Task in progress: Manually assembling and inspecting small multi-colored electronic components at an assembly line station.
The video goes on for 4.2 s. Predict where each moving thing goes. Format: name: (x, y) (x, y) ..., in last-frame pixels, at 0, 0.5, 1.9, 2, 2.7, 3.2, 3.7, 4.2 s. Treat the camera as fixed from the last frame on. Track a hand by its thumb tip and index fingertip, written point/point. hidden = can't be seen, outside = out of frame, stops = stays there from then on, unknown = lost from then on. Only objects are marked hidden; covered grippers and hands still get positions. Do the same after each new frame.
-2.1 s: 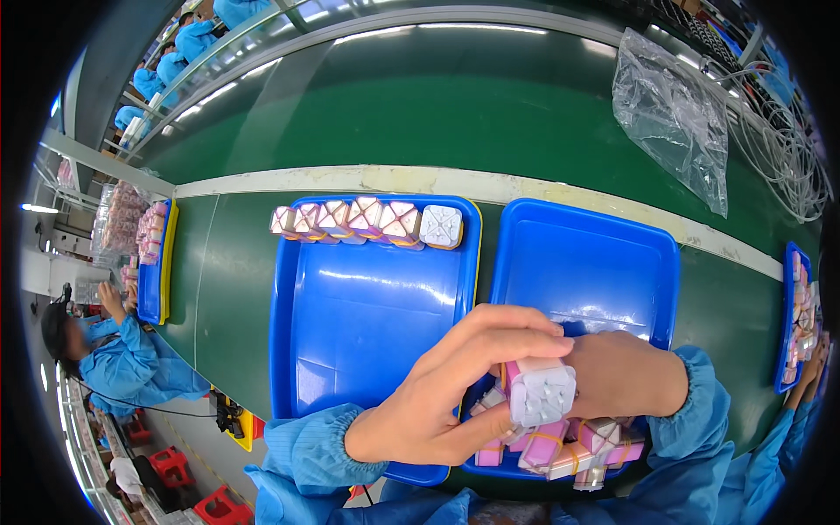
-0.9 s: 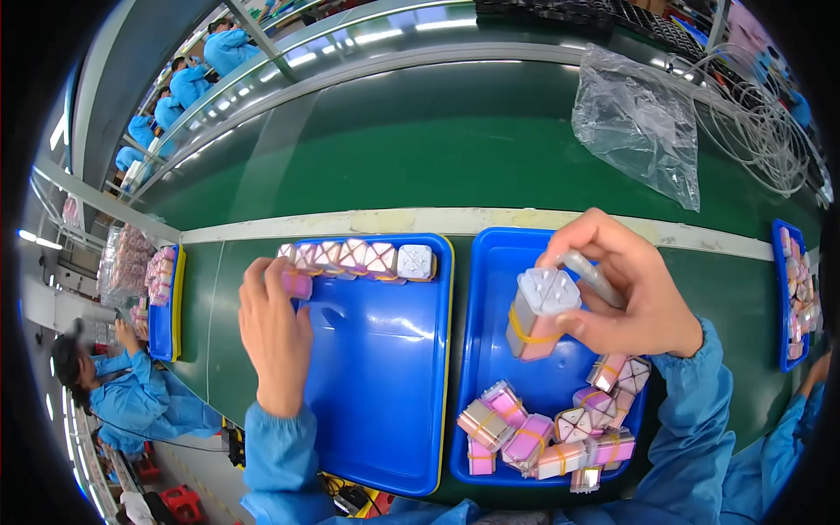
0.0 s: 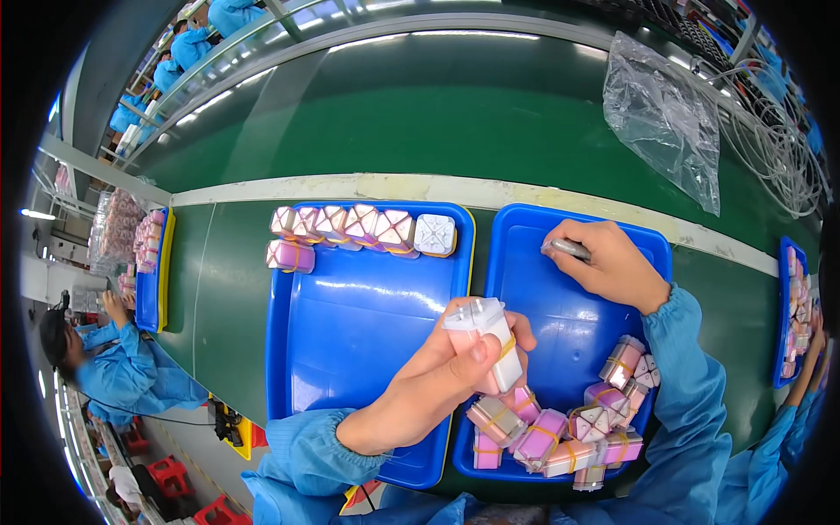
silver pen-like tool: (570, 248) (571, 246) (569, 245) (568, 246) (662, 260) (608, 299) (567, 367) (530, 310)
rubber-banded pink and white component bundle: (483, 345) (512, 355) (523, 408) (525, 415) (505, 394) (505, 377) (499, 368) (397, 326)
rubber-banded pink and white component bundle: (622, 361) (622, 361) (622, 361) (622, 361) (622, 361) (589, 358) (551, 354) (510, 349)
rubber-banded pink and white component bundle: (646, 371) (646, 371) (646, 371) (646, 371) (646, 371) (630, 357) (607, 360) (578, 362)
left hand: (487, 333)/(518, 306) (527, 389)/(531, 300) (530, 440)/(539, 366) (530, 444)/(544, 372) (517, 422)/(531, 357) (511, 391)/(523, 341) (501, 393)/(509, 323) (408, 352)/(379, 303)
right hand: (556, 253)/(551, 248) (553, 254)/(553, 246) (552, 253)/(551, 246) (552, 253)/(551, 245) (631, 274)/(653, 288) (607, 314)/(630, 311) (546, 385)/(549, 332) (527, 361)/(521, 325)

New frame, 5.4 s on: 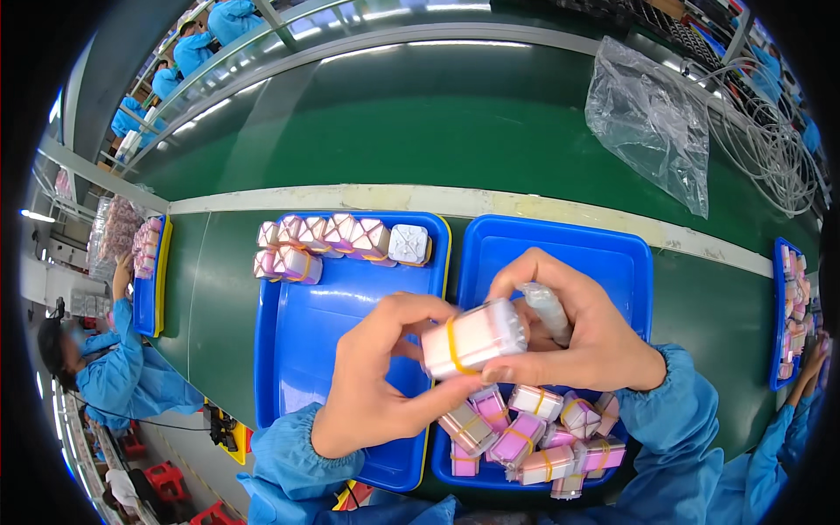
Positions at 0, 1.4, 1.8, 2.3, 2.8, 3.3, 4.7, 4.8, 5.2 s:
silver pen-like tool: (547, 311) (530, 273) stops
rubber-banded pink and white component bundle: (472, 341) (422, 332) (411, 339) (434, 355) (431, 358) (437, 356) (451, 362) (451, 361) (460, 413)
left hand: (465, 379)/(445, 304) (456, 359)/(445, 317) (430, 344)/(446, 316) (447, 368)/(457, 317) (471, 389)/(460, 323) (477, 379)/(462, 314) (435, 355)/(484, 340) (431, 353)/(479, 335) (492, 450)/(482, 356)
right hand: (493, 369)/(494, 306) (518, 281)/(534, 276) stops

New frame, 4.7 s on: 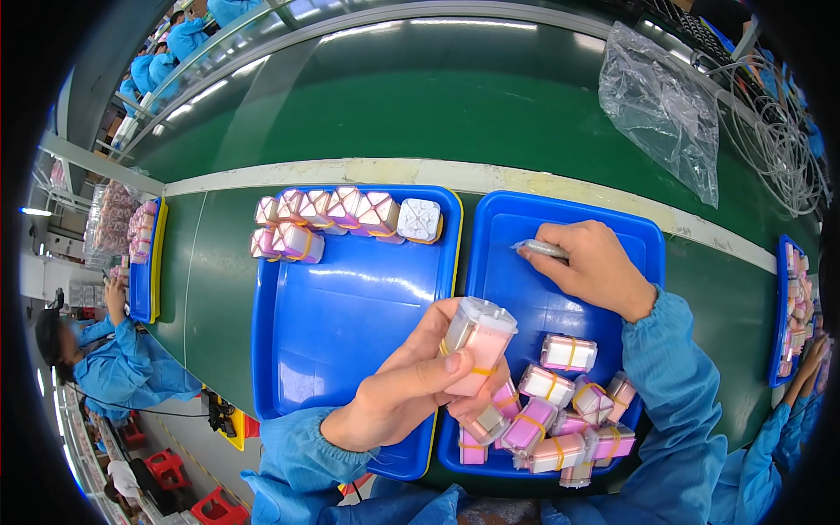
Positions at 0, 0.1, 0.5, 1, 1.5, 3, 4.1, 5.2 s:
silver pen-like tool: (543, 248) (544, 249) (544, 248) (544, 248) (545, 248) (547, 278) (545, 252) (537, 261)
rubber-banded pink and white component bundle: (475, 348) (476, 346) (488, 404) (513, 419) (467, 411) (317, 247) stops
rubber-banded pink and white component bundle: (568, 353) (568, 353) (568, 353) (568, 353) (568, 353) (526, 314) (429, 330) (433, 337)
left hand: (451, 339)/(499, 322) (447, 336)/(495, 317) (511, 441)/(503, 340) (512, 440)/(562, 359) (473, 432)/(508, 377) (324, 271)/(319, 223) (468, 348)/(450, 299) (448, 340)/(472, 293)
right hand: (529, 258)/(544, 256) (529, 258)/(543, 256) (527, 256)/(546, 255) (529, 257)/(544, 255) (530, 258)/(544, 257) (537, 346)/(524, 290) (525, 264)/(525, 267) (515, 270)/(526, 274)

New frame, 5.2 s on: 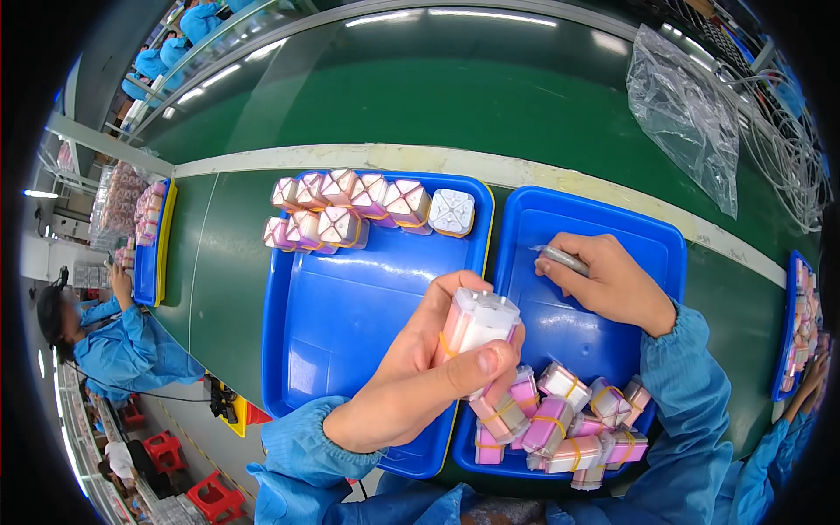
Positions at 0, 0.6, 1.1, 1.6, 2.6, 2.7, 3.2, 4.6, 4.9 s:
silver pen-like tool: (564, 260) (565, 259) (565, 258) (565, 258) (565, 257) (565, 257) (567, 257) hidden (550, 385)
rubber-banded pink and white component bundle: (475, 336) (488, 347) (482, 341) (483, 345) (483, 346) (483, 346) (480, 332) (520, 379) (432, 298)
left hand: (491, 340)/(509, 290) (476, 307)/(513, 309) (470, 301)/(508, 308) (468, 303)/(511, 311) (471, 302)/(511, 312) (469, 301)/(511, 310) (500, 347)/(500, 275) (521, 411)/(509, 354) (435, 321)/(455, 266)

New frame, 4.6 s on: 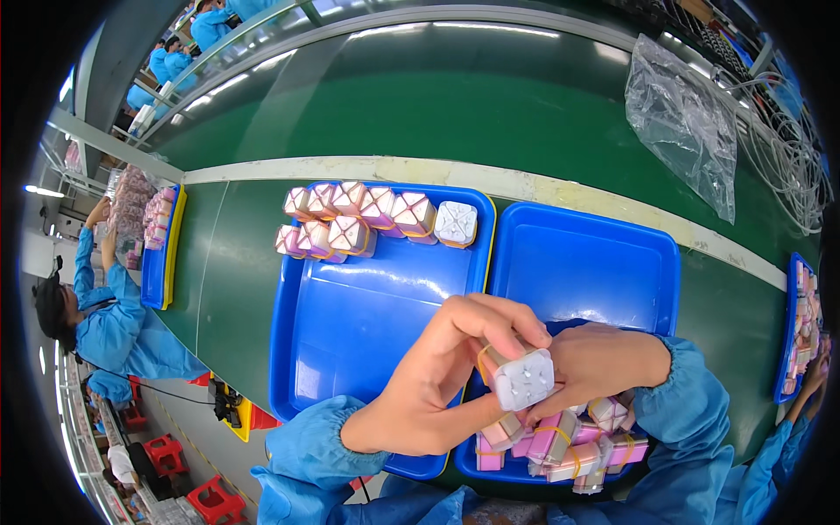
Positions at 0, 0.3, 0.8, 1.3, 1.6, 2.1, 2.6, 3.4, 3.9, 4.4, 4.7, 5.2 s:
silver pen-like tool: hidden (549, 388) (629, 258) (605, 294) (581, 274) (563, 273) (562, 273) (562, 272) (557, 303) (526, 371) (554, 353) (624, 299)
rubber-banded pink and white component bundle: (517, 375) (437, 301) (385, 248) (384, 241) stops
rubber-banded pink and white component bundle: hidden (534, 399) (586, 318) (542, 342) (501, 327) (504, 340) (504, 354) (535, 403) (532, 421) (396, 287) (414, 248) (380, 241)
rubber-banded pink and white component bundle: (551, 437) (551, 437) (551, 437) (551, 437) (551, 437) (551, 437) (551, 437) (551, 437) (551, 437) (551, 437) (551, 437) (538, 351)
rubber-banded pink and white component bundle: (503, 429) (503, 429) (503, 429) (503, 429) (503, 429) (503, 429) hidden hidden hidden (514, 395) (525, 370) (420, 321)
left hand: (519, 409)/(506, 352) (438, 323)/(457, 271) (384, 266)/(392, 227) (537, 395)/(520, 289) (514, 335)/(515, 288) (532, 364)/(516, 307) (536, 390)/(532, 317) (538, 401)/(562, 364) (520, 440)/(504, 374) (393, 307)/(401, 271) (404, 266)/(419, 221) (543, 407)/(526, 300)
right hand: (533, 421)/(510, 381) (542, 414)/(532, 382) (590, 312)/(571, 236) (549, 364)/(556, 276) (550, 284)/(548, 263) (540, 280)/(549, 281) (540, 281)/(549, 280) (542, 281)/(548, 276) (539, 329)/(534, 311) (530, 407)/(516, 373) (540, 390)/(529, 351) (578, 357)/(558, 294)

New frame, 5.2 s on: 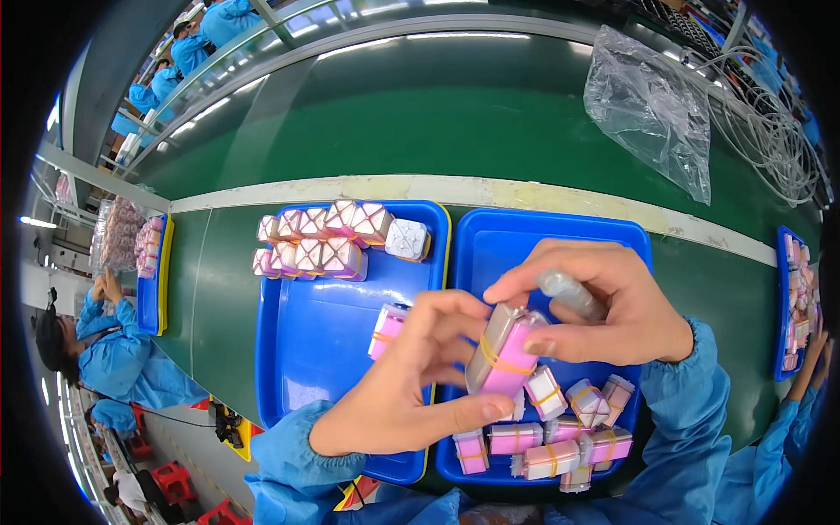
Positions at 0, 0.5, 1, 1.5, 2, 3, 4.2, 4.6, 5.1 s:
silver pen-like tool: (571, 294) (534, 289) (512, 285) (512, 284) (512, 283) (512, 286) hidden (445, 334) (431, 280)
rubber-banded pink and white component bundle: (504, 353) (431, 329) (447, 340) (447, 343) (462, 342) (503, 403) (343, 269) (382, 268) (366, 244)
rubber-banded pink and white component bundle: (390, 333) (390, 333) (390, 333) (390, 333) (390, 333) (390, 333) (380, 322) (415, 312) (400, 254)
left hand: (502, 407)/(475, 304) (432, 315)/(457, 272) (443, 341)/(458, 301) (447, 360)/(462, 296) (459, 354)/(479, 301) (504, 417)/(501, 361) (340, 295)/(331, 247) (376, 290)/(372, 244) (361, 270)/(329, 217)
right hand: (528, 355)/(501, 295) (479, 404)/(468, 386) (504, 294)/(501, 279) (502, 292)/(501, 276) (504, 293)/(503, 275) (500, 295)/(502, 280) (405, 354)/(366, 331) (443, 342)/(415, 294) (416, 292)/(412, 212)

